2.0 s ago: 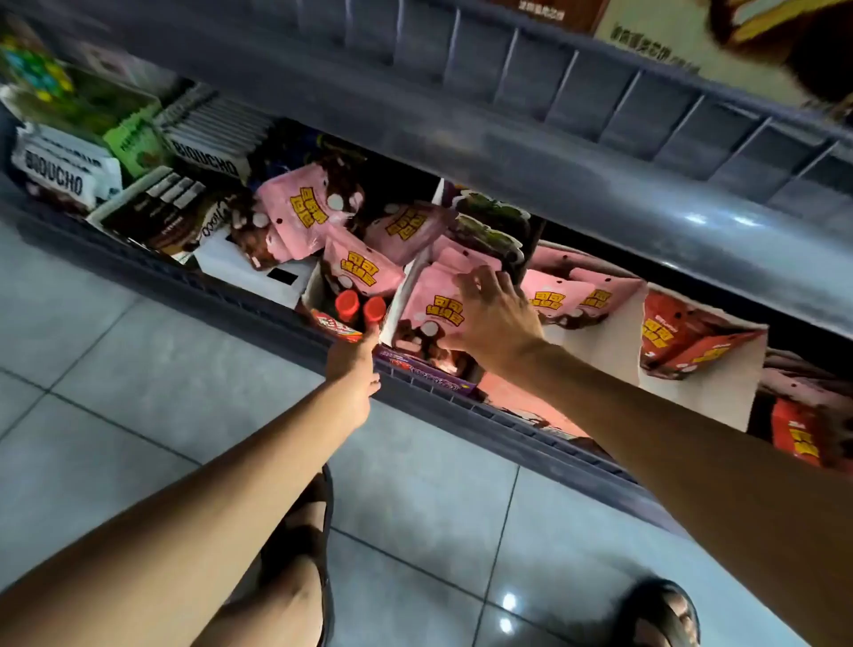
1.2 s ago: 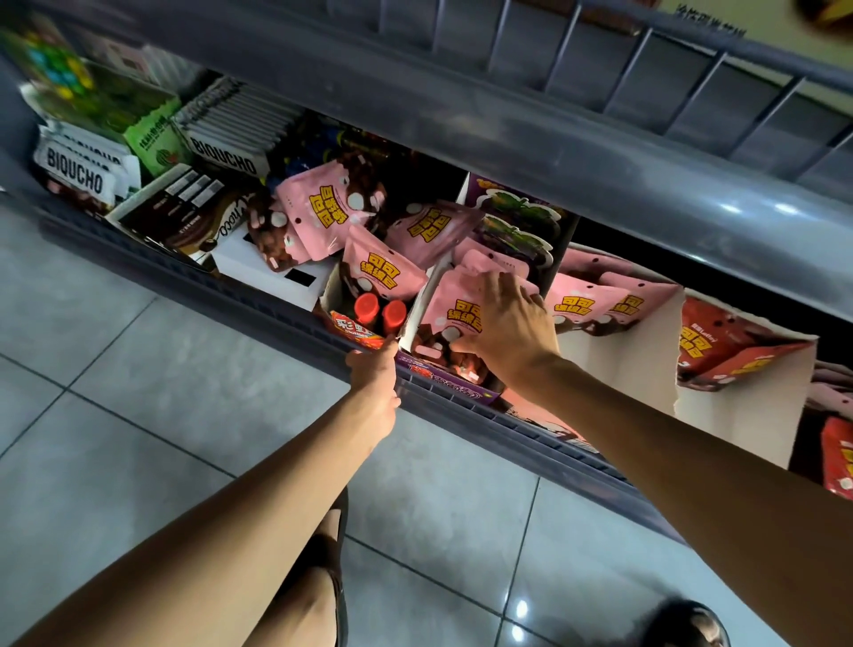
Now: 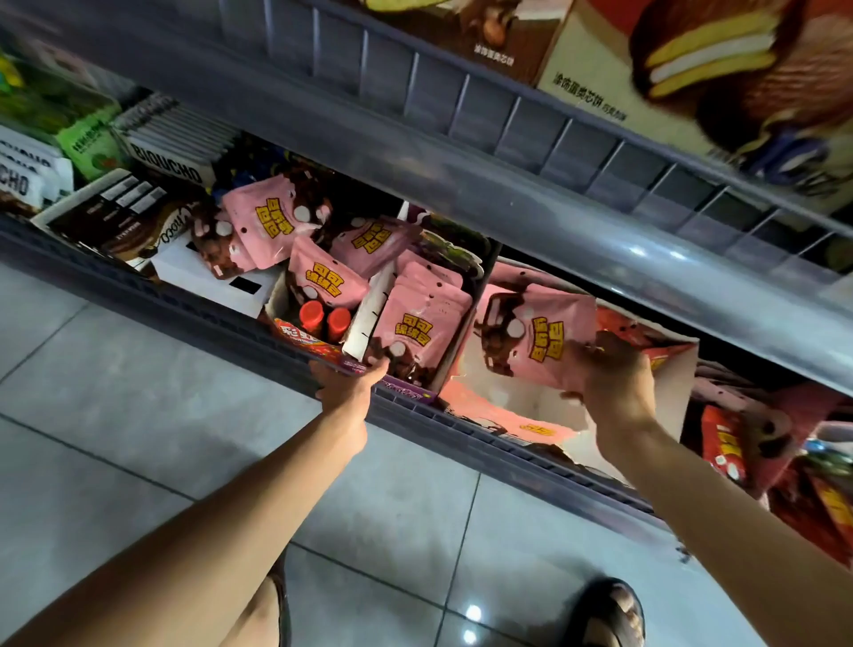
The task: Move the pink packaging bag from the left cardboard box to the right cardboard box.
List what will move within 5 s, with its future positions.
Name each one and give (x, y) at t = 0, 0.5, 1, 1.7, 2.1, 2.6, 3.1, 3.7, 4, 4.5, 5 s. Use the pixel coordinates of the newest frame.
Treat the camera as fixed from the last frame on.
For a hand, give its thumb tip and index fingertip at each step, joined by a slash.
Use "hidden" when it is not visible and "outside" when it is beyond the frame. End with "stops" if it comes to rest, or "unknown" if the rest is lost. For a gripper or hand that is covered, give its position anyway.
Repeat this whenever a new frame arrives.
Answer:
pink snack pouch: (413, 331) (413, 331) (413, 331) (413, 331) (399, 332) (408, 334) (505, 322) (496, 333) (493, 327) stops
right hand: (572, 345)/(565, 344) (557, 332)/(550, 331) (551, 310)/(546, 308) (447, 332)/(447, 311) (419, 336)/(420, 277) (415, 323)/(427, 306) (530, 314)/(536, 314) (509, 323)/(507, 318) (510, 317)/(504, 303) (509, 316)/(505, 293) (421, 310)/(418, 271)

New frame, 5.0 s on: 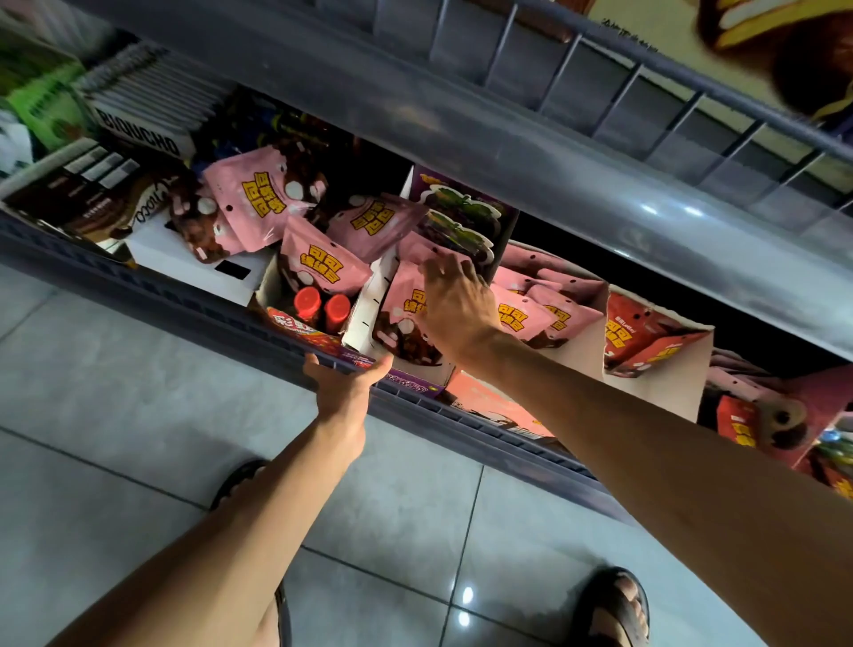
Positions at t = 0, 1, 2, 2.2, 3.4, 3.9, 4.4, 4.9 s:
pink snack pouch: (412, 310) (584, 319) (544, 340) (556, 338) (556, 338) hidden hidden hidden
pink snack pouch: hidden (426, 298) (426, 298) (426, 298) (425, 291) (554, 344) (500, 335) (500, 337)
right hand: (426, 297)/(423, 255) (604, 314)/(600, 316) (557, 325)/(551, 315) (553, 329)/(554, 299) (449, 275)/(448, 281) (581, 341)/(583, 334) (520, 321)/(512, 326) (511, 316)/(515, 313)

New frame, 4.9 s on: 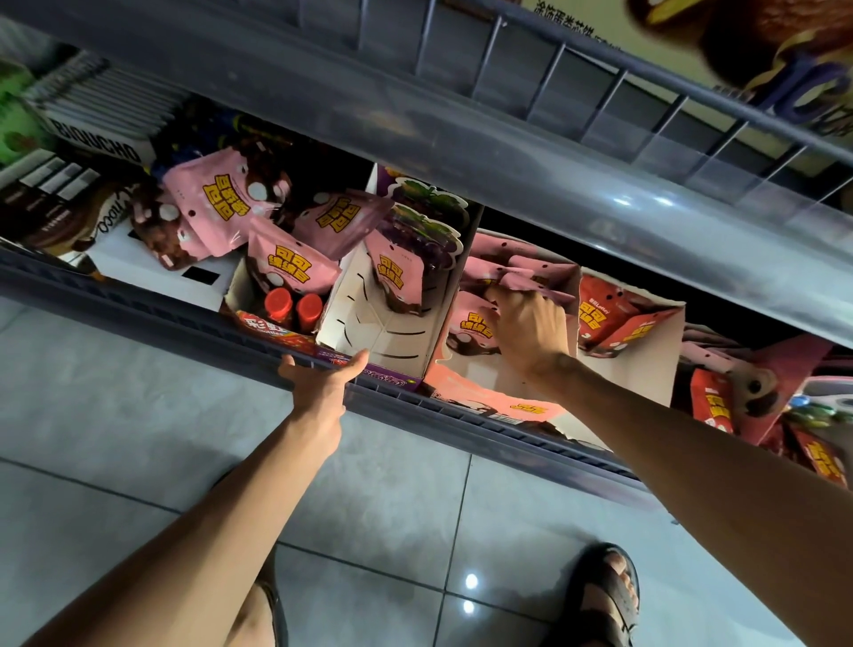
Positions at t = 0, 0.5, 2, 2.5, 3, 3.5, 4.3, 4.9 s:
pink snack pouch: (395, 272) (395, 272) (514, 344) (513, 346) hidden hidden hidden hidden
pink snack pouch: (289, 263) (289, 263) (289, 263) (289, 263) (289, 263) (289, 263) (289, 248) (525, 327)
left hand: (369, 352)/(296, 353) (370, 354)/(298, 355) (369, 350)/(298, 354) (369, 351)/(299, 355) (355, 346)/(299, 354) (312, 313)/(289, 343) (318, 319)/(288, 342) (346, 338)/(299, 349)
right hand: (484, 304)/(489, 301) (430, 282)/(421, 278) (547, 328)/(543, 321) (531, 327)/(532, 318) (469, 313)/(461, 310) (303, 263)/(301, 229) (351, 249)/(325, 237) (584, 313)/(575, 303)

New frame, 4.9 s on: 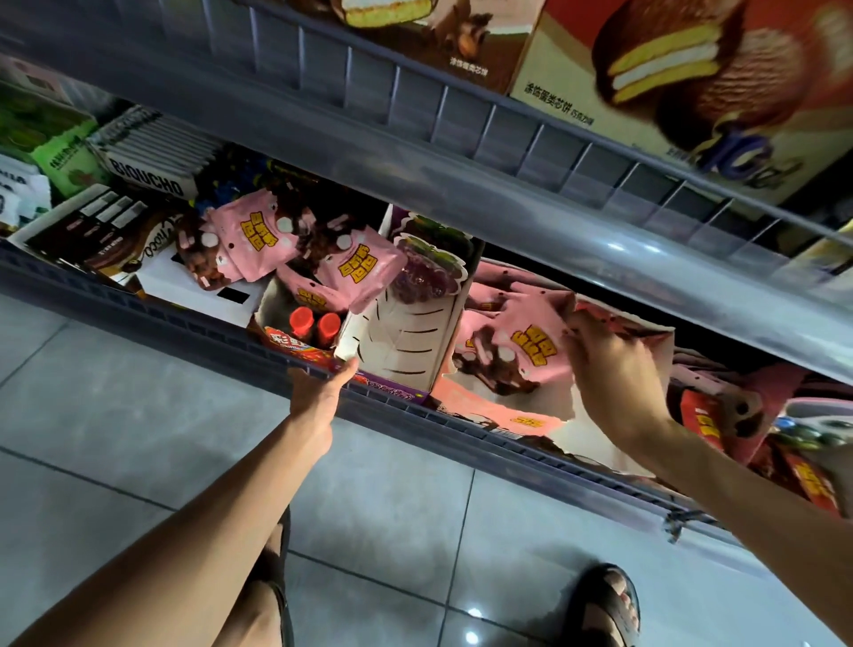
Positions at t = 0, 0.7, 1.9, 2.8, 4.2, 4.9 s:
pink snack pouch: (522, 345) (479, 358) hidden hidden hidden hidden
pink snack pouch: (356, 263) (356, 263) (353, 262) (538, 364) hidden hidden
left hand: (360, 354)/(316, 365) (356, 355)/(311, 362) (353, 351)/(293, 364) (359, 355)/(302, 368) (359, 356)/(299, 369) (359, 359)/(291, 369)
right hand: (573, 333)/(566, 324) (500, 340)/(485, 336) (371, 299)/(364, 288) (563, 350)/(545, 350) (456, 329)/(440, 335) (366, 275)/(340, 269)

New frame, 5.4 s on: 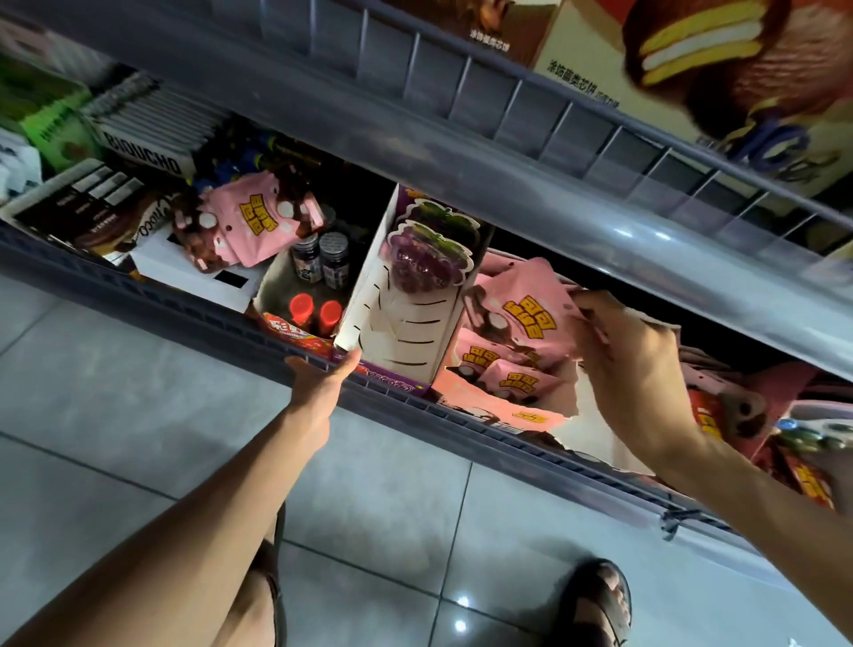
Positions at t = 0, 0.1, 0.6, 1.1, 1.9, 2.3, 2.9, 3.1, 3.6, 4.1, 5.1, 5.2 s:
pink snack pouch: (524, 313) (538, 323) (483, 368) (478, 367) hidden hidden hidden hidden hidden hidden hidden hidden
pink snack pouch: (259, 213) (259, 213) (259, 213) (259, 213) (259, 213) (259, 214) (269, 260) (314, 263) (430, 328) (478, 355) (520, 364) (523, 371)
left hand: (358, 345)/(294, 358) (359, 345)/(295, 358) (361, 347)/(294, 355) (359, 347)/(292, 357) (311, 313)/(305, 331) (311, 305)/(302, 343) (322, 325)/(292, 346) (310, 342)/(288, 355) (387, 329)/(392, 341) (447, 307)/(445, 318) (388, 369)/(376, 360) (389, 365)/(376, 360)
right hand: (579, 320)/(567, 301) (591, 329)/(576, 310) (500, 358)/(496, 347) (499, 357)/(497, 352) (381, 293)/(378, 278) (289, 216)/(324, 208) (310, 231)/(345, 239) (364, 247)/(383, 256) (488, 346)/(484, 353) (480, 339)/(479, 312) (527, 355)/(530, 340) (534, 359)/(538, 348)

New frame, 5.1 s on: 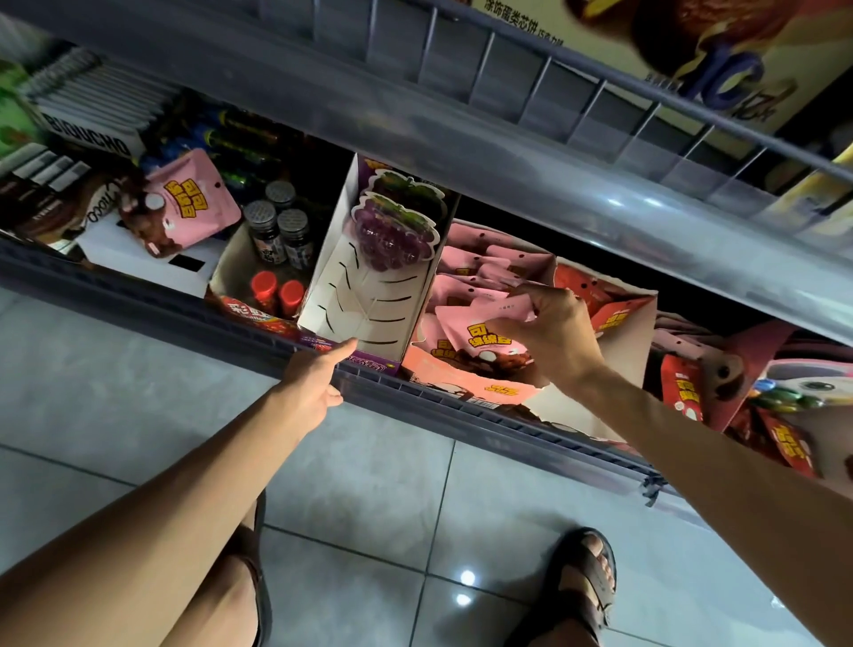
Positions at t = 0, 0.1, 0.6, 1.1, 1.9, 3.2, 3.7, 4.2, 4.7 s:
pink snack pouch: (485, 335) (490, 342) (486, 364) (484, 359) hidden hidden hidden hidden hidden
pink snack pouch: (180, 203) (180, 203) (180, 203) (180, 203) (180, 203) (473, 309) (497, 334) (460, 333) (449, 345)
left hand: (354, 348)/(344, 340) (354, 344)/(344, 340) (357, 336)/(343, 344) (360, 336)/(343, 351) (262, 291)/(258, 327) (360, 330)/(332, 361) (367, 335)/(347, 362) (369, 335)/(356, 362) (372, 335)/(353, 368)
right hand: (492, 326)/(494, 309) (500, 329)/(504, 318) (518, 341)/(511, 342) (515, 337)/(510, 344) (283, 248)/(276, 238) (524, 313)/(509, 305) (535, 298)/(523, 305) (482, 310)/(471, 302) (476, 343)/(463, 342)

